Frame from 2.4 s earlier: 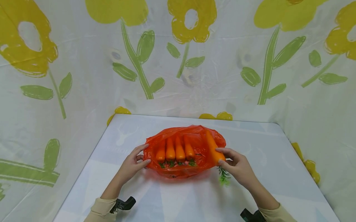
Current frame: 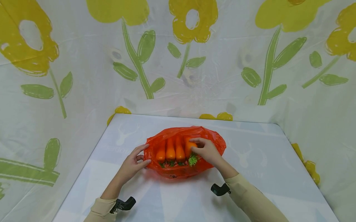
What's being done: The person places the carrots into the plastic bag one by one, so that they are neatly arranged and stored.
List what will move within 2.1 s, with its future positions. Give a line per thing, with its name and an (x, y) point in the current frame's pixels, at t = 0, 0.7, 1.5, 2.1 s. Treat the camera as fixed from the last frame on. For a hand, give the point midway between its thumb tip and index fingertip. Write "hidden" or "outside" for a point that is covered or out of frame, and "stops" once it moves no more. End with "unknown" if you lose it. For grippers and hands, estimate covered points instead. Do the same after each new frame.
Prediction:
orange carrot with green leaves: (190, 147) (194, 146) (198, 148) (198, 150)
right hand: (189, 145) (191, 144) (194, 150) (195, 153)

